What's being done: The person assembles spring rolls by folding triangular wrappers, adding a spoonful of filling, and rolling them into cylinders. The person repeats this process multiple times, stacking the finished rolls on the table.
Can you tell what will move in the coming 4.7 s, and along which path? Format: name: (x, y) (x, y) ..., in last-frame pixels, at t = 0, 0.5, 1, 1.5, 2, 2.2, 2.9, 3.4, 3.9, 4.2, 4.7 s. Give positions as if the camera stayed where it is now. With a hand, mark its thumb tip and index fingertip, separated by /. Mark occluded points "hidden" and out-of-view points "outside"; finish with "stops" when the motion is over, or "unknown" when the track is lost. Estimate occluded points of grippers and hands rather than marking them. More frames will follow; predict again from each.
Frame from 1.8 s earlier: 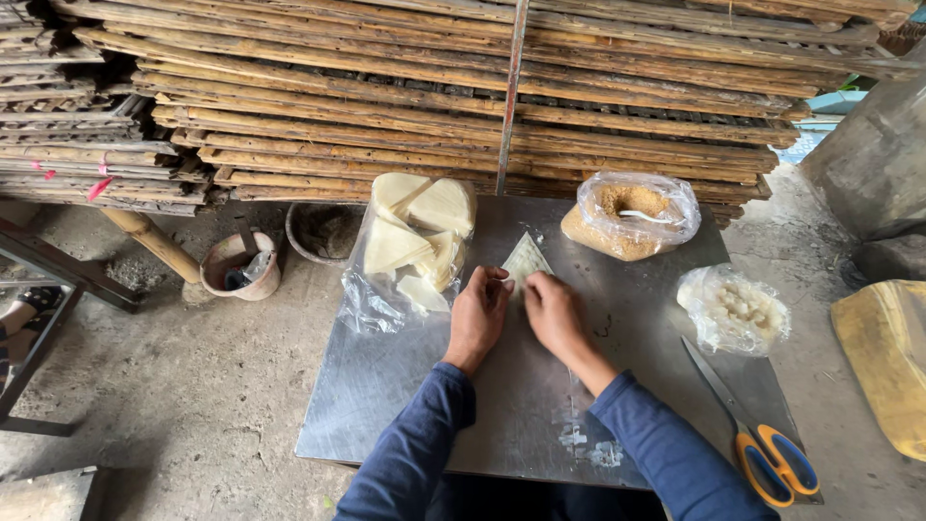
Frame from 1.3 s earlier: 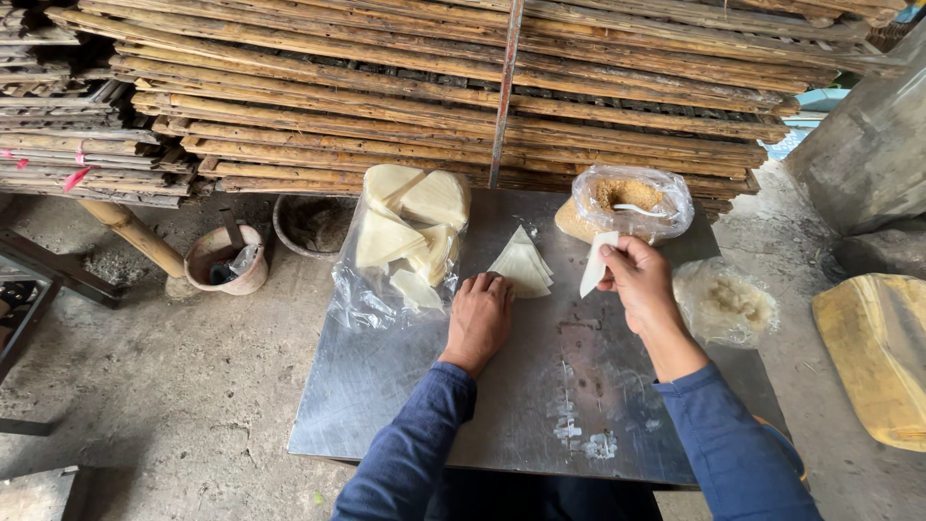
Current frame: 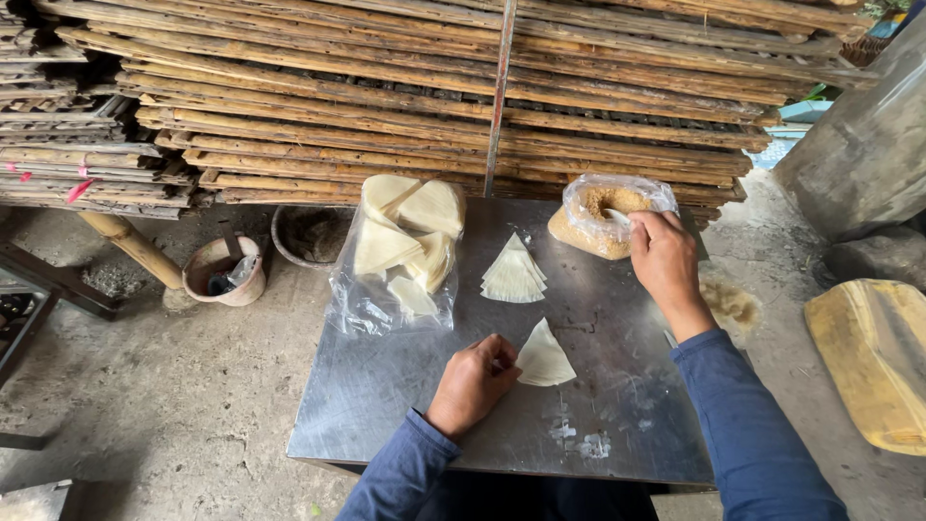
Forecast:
white plastic spoon: (622, 220) (635, 215) (633, 230) (561, 362) (551, 362) (548, 362) (622, 210) stops
right hand: (637, 225)/(634, 215) (662, 218)/(655, 214) (664, 242)/(658, 237) (598, 363)/(587, 357) (583, 377)/(576, 364) (582, 380)/(574, 367) (646, 221)/(640, 209) (566, 366)/(563, 352) (558, 380)/(559, 371) (555, 373)/(550, 365) (544, 380)/(541, 368)

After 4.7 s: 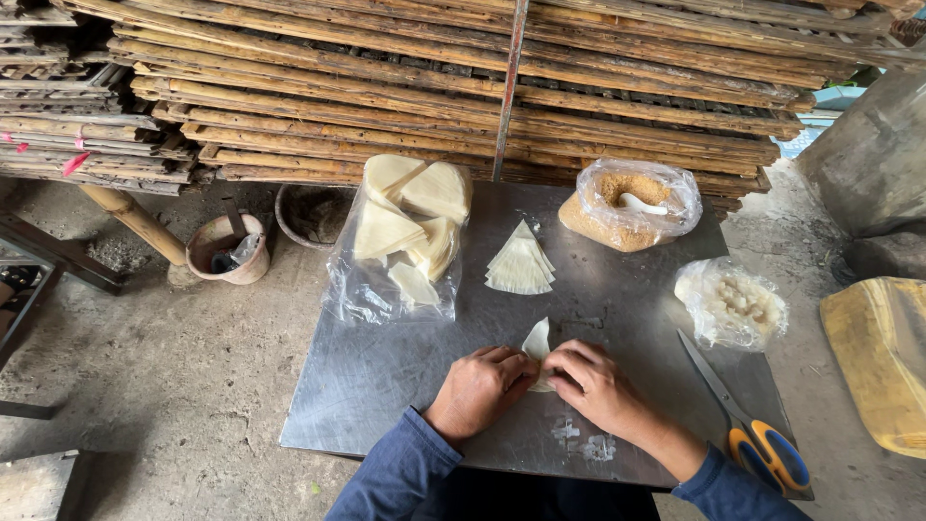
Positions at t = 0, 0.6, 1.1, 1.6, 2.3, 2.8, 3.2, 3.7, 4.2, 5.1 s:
left hand: (532, 381)/(530, 369) (528, 391)/(541, 368) (532, 390)/(537, 371) (534, 393)/(541, 367) (535, 390)/(536, 362) (529, 366)/(533, 348) (529, 355)/(527, 341) (528, 370)/(533, 348) (534, 370)/(530, 349) (532, 393)/(539, 361)
right hand: (554, 380)/(551, 368) (554, 400)/(552, 371) (578, 367)/(569, 361) (558, 384)/(559, 365) (555, 373)/(551, 358) (560, 361)/(551, 349) (555, 359)/(552, 352) (549, 370)/(546, 354) (557, 364)/(558, 342) (568, 384)/(564, 359)

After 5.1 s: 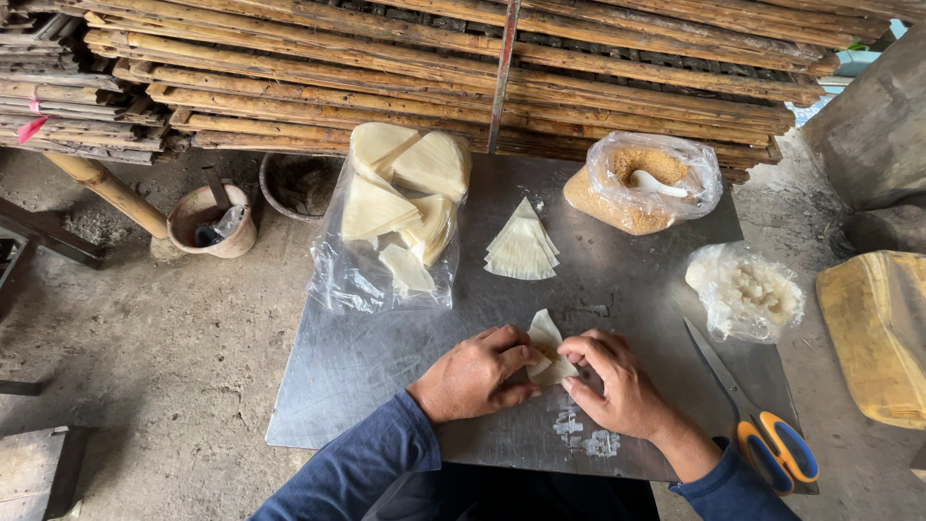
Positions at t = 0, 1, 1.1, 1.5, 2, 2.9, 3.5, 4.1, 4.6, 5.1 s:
triangular spring roll wrapper: (547, 352) (545, 346) (545, 346) (546, 343) (544, 342) (545, 341) (550, 339) (550, 332) (546, 328) (542, 328)
left hand: (531, 394)/(538, 359) (535, 392)/(543, 364) (536, 391)/(542, 364) (533, 380)/(541, 359) (538, 373)/(534, 354) (535, 357)/(538, 343) (539, 371)/(541, 351) (539, 351)/(537, 338) (534, 344)/(535, 332) (533, 338)/(530, 327)
right hand: (568, 380)/(564, 354) (567, 366)/(558, 357) (562, 368)/(556, 358) (552, 392)/(552, 368) (554, 378)/(551, 359) (559, 356)/(558, 350) (551, 372)/(556, 358) (547, 359)/(552, 351) (545, 352)/(548, 343) (548, 345)/(550, 336)

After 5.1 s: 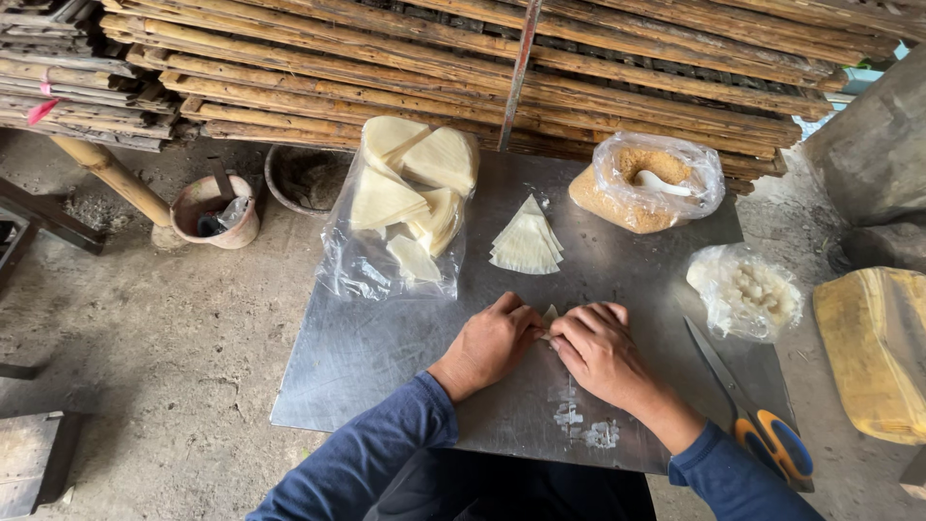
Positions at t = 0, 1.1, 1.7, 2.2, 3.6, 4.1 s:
triangular spring roll wrapper: (548, 324) (551, 316) (548, 295) (551, 294) hidden hidden
left hand: (539, 333)/(536, 323) (532, 326)/(540, 299) (520, 312)/(531, 284) (536, 298)/(541, 278) (529, 278)/(527, 271) (533, 280)/(529, 272)
right hand: (554, 340)/(556, 332) (561, 326)/(559, 313) (551, 318)/(554, 271) (567, 294)/(559, 282) (533, 436)/(537, 420) (528, 443)/(527, 428)

